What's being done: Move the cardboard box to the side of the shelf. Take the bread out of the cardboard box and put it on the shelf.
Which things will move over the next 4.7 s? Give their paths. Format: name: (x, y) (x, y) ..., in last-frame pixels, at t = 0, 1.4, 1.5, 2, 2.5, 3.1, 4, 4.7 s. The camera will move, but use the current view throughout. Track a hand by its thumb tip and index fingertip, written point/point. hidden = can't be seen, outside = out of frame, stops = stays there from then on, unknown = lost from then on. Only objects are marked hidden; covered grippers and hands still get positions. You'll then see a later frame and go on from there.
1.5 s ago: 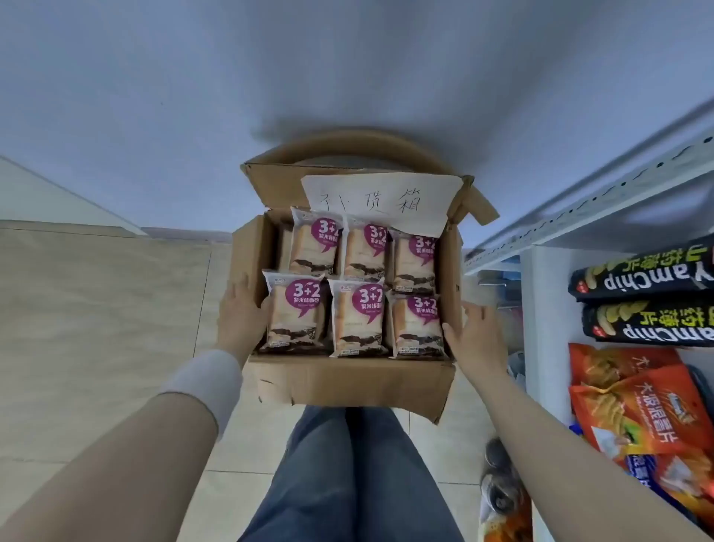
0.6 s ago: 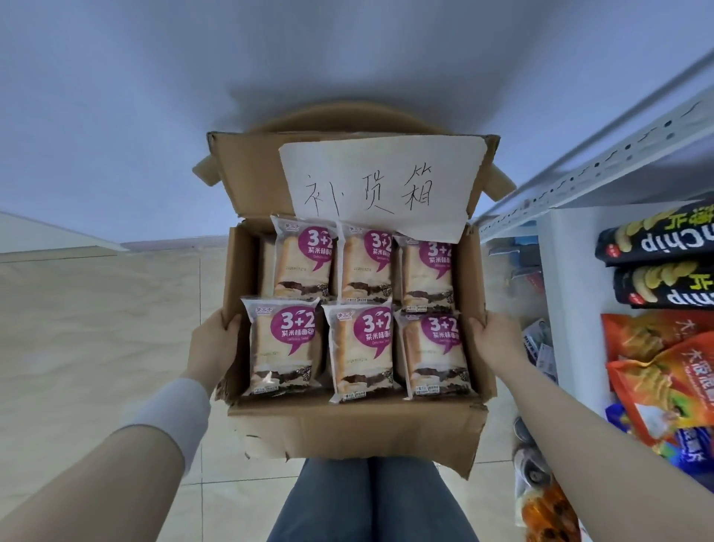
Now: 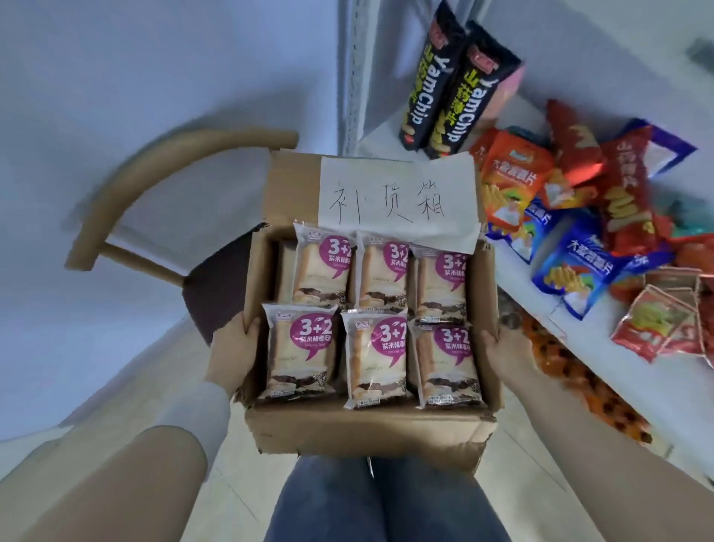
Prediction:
cardboard box with paper label: (374, 315) outside outside outside outside outside outside outside
purple 3+2 bread pack: (300, 352) outside outside outside outside outside outside hidden
purple 3+2 bread pack: (377, 358) outside outside outside outside outside outside outside
purple 3+2 bread pack: (383, 272) outside outside outside outside outside stops
purple 3+2 bread pack: (446, 363) outside outside outside outside stops
purple 3+2 bread pack: (324, 265) outside outside outside outside outside stops
purple 3+2 bread pack: (441, 284) outside outside outside outside outside stops
left hand: (255, 317)/(257, 329) outside outside outside outside outside outside outside
right hand: (487, 328)/(491, 337) outside outside outside outside outside outside outside

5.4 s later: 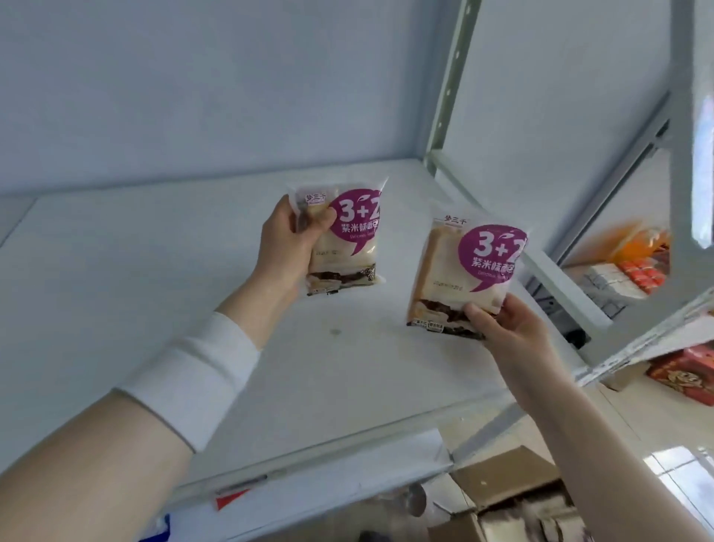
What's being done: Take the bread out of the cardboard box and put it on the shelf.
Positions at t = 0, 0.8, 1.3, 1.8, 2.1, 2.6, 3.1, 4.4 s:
purple 3+2 bread pack: (341, 237) (330, 132) (328, 133) (325, 117) stops
purple 3+2 bread pack: (465, 274) (381, 138) (380, 135) (380, 119) stops
left hand: (333, 209)/(324, 199) (324, 122)/(316, 114) (328, 122)/(287, 110) (357, 251)/(358, 229) (459, 361)/(455, 321) outside outside outside/(666, 538)
right hand: (464, 306)/(463, 294) (384, 155)/(393, 148) (383, 156)/(410, 136) (429, 266)/(438, 246) (532, 377)/(540, 344) outside outside outside

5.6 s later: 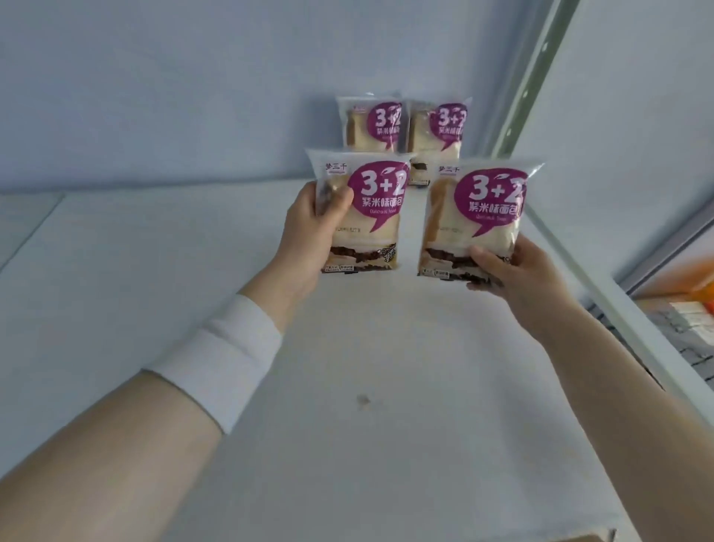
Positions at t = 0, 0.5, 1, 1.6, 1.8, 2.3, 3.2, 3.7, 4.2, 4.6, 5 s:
purple 3+2 bread pack: (363, 212) (368, 166) (369, 159) (368, 141) stops
purple 3+2 bread pack: (474, 221) (436, 170) (436, 165) (436, 151) stops
purple 3+2 bread pack: outside outside outside outside outside outside outside outside outside outside (346, 256)
purple 3+2 bread pack: outside outside outside outside outside outside outside outside outside outside (483, 286)
left hand: (350, 184)/(348, 186) (362, 138)/(353, 140) (367, 151)/(320, 127) (471, 455)/(447, 386) outside outside outside outside outside (327, 452)/(325, 397) (351, 209)/(342, 209)
right hand: (469, 251)/(472, 237) (443, 180)/(451, 174) (437, 191)/(478, 159) (542, 486)/(560, 419) outside outside outside outside outside outside (473, 317)/(479, 297)

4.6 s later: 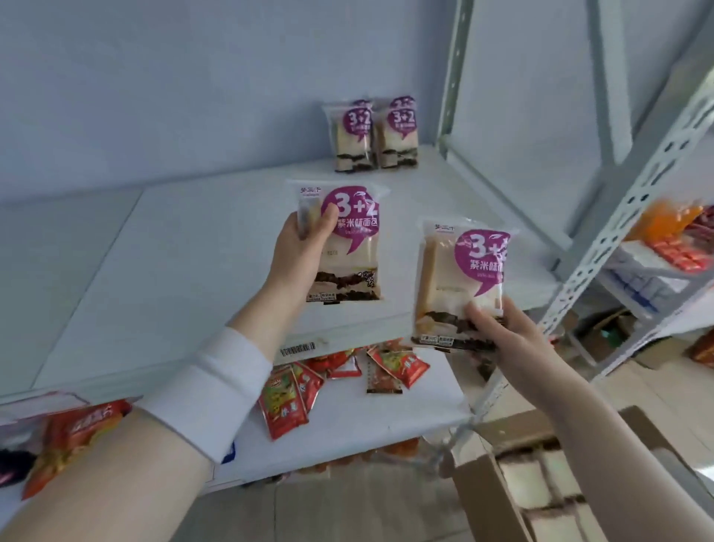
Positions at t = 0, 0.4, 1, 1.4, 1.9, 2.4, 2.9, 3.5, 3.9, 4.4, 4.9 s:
purple 3+2 bread pack: (343, 241) (344, 178) (357, 157) (357, 152) stops
purple 3+2 bread pack: (461, 286) (424, 192) (406, 160) (404, 153) stops
white toast in clear wrapper: (558, 540) (558, 540) (558, 540) (558, 540) (558, 540) (558, 540) (558, 540) (558, 540) (564, 535) (629, 476) (458, 286)
white toast in clear wrapper: outside outside outside outside outside outside outside outside outside outside (577, 402)
left hand: (339, 203)/(336, 214) (340, 149)/(336, 154) (357, 136)/(339, 140) (355, 140)/(329, 120) (385, 269)/(376, 252) (646, 513)/(623, 462) outside/(613, 522) outside/(552, 501) (567, 531)/(554, 505) (621, 462)/(609, 445) (429, 253)/(420, 248)
right hand: (464, 305)/(456, 298) (415, 201)/(423, 199) (407, 164)/(420, 150) (402, 157)/(432, 126) (427, 267)/(443, 239) outside outside outside outside outside (571, 433)/(594, 412)

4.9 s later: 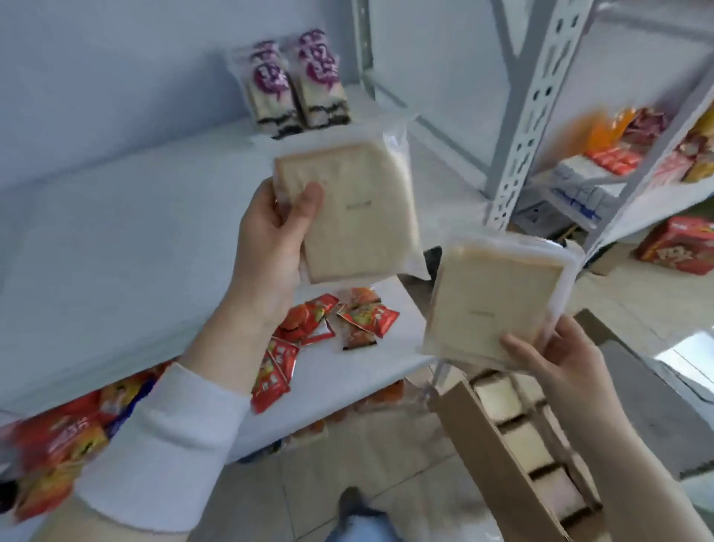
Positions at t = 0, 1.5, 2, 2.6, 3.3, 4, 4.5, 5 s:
white toast in clear wrapper: (348, 207) (149, 115) (148, 116) (142, 132) stops
white toast in clear wrapper: (494, 304) (224, 106) (214, 102) (208, 95) stops
white toast in clear wrapper: (600, 466) (600, 466) (600, 466) (600, 466) (600, 466) (600, 466) (596, 459) (602, 502)
left hand: (320, 181)/(316, 179) (135, 107)/(124, 107) (144, 122)/(99, 113) (195, 236)/(192, 219) (588, 463)/(562, 427) (563, 420)/(548, 392) (570, 410)/(551, 396) (566, 407)/(536, 396)
right hand: (498, 336)/(515, 311) (223, 114)/(237, 92) (205, 130)/(233, 95) (260, 220)/(286, 207) outside (572, 465)/(603, 492) (584, 451)/(600, 482) (600, 498)/(605, 518)

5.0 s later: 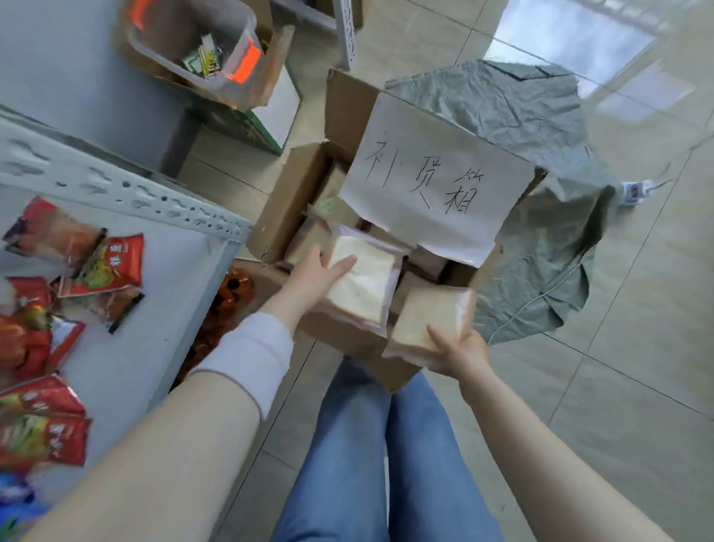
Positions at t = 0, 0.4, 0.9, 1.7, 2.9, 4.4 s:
white toast in clear wrapper: (361, 279) (21, 491) hidden hidden hidden hidden
white toast in clear wrapper: (431, 322) (300, 433) hidden hidden hidden hidden
left hand: (355, 253)/(329, 249) outside/(4, 403) unknown
right hand: (426, 324)/(440, 329) (313, 443)/(332, 413) unknown

